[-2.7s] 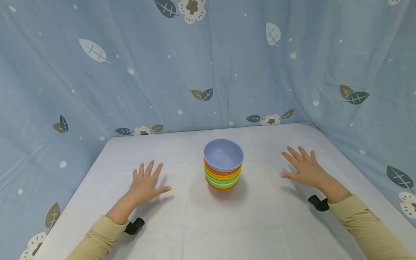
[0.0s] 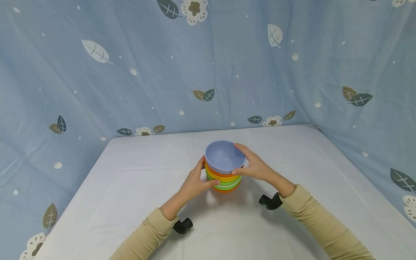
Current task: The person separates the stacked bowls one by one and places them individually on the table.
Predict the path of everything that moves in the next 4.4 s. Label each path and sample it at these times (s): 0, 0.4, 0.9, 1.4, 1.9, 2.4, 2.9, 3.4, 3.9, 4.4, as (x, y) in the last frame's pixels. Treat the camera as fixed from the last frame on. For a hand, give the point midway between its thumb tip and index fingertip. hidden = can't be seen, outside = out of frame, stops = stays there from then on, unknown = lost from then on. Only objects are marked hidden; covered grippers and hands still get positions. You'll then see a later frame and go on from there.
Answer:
light blue bowl: (225, 157) (226, 156) (235, 147) (255, 141) (268, 143) (269, 144) (269, 146) stops
right hand: (231, 157) (231, 158) (242, 148) (263, 142) (276, 144) (278, 146) (276, 148) unknown

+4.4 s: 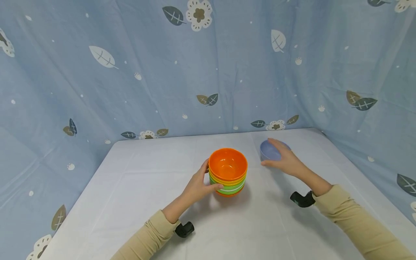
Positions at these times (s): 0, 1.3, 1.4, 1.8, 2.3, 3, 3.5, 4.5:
orange bowl: (228, 165) (228, 165) (228, 165) (230, 157) (236, 138) (240, 142) (234, 149) (235, 149)
right hand: (265, 151) (232, 165) (231, 166) (235, 156) (241, 139) (242, 143) (239, 151) (243, 155)

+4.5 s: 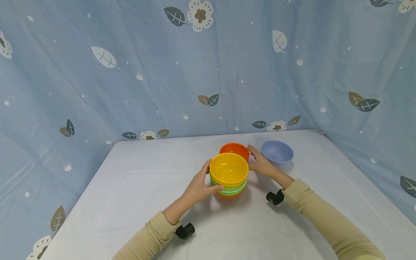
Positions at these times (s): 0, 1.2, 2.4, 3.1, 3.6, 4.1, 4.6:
yellow bowl: (229, 168) (229, 168) (229, 168) (226, 163) (209, 152) (192, 151) (185, 151)
left hand: (217, 174) (217, 173) (221, 169) (217, 163) (200, 153) (182, 151) (177, 152)
right hand: (244, 156) (246, 171) (236, 177) stops

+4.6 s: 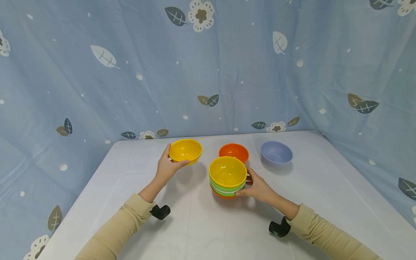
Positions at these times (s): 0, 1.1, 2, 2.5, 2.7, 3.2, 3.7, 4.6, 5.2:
yellow bowl: (185, 152) (188, 158) stops
left hand: (176, 152) (180, 159) (179, 162) (178, 161) (180, 160) (191, 162) (206, 171) (220, 173) (221, 174)

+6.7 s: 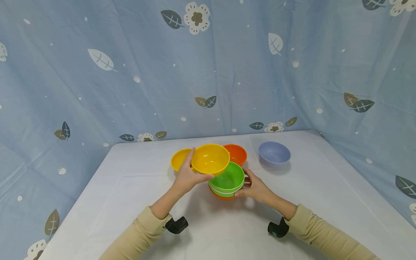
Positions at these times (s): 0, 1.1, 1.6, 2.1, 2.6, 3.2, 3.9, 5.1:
yellow bowl: (211, 160) (176, 153) (164, 153) (156, 154) (149, 156) (146, 160) (149, 163) (150, 163)
left hand: (202, 161) (166, 156) (154, 155) (145, 156) (138, 159) (136, 163) (138, 166) (140, 168)

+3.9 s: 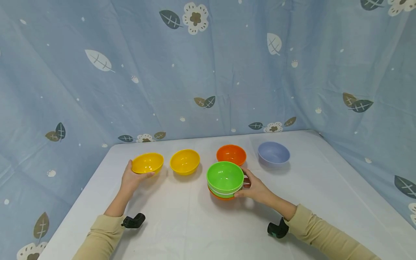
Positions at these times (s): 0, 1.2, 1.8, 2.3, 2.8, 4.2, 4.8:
left hand: (137, 167) (138, 169) (137, 168) (142, 166) (155, 165) (203, 180) (216, 183)

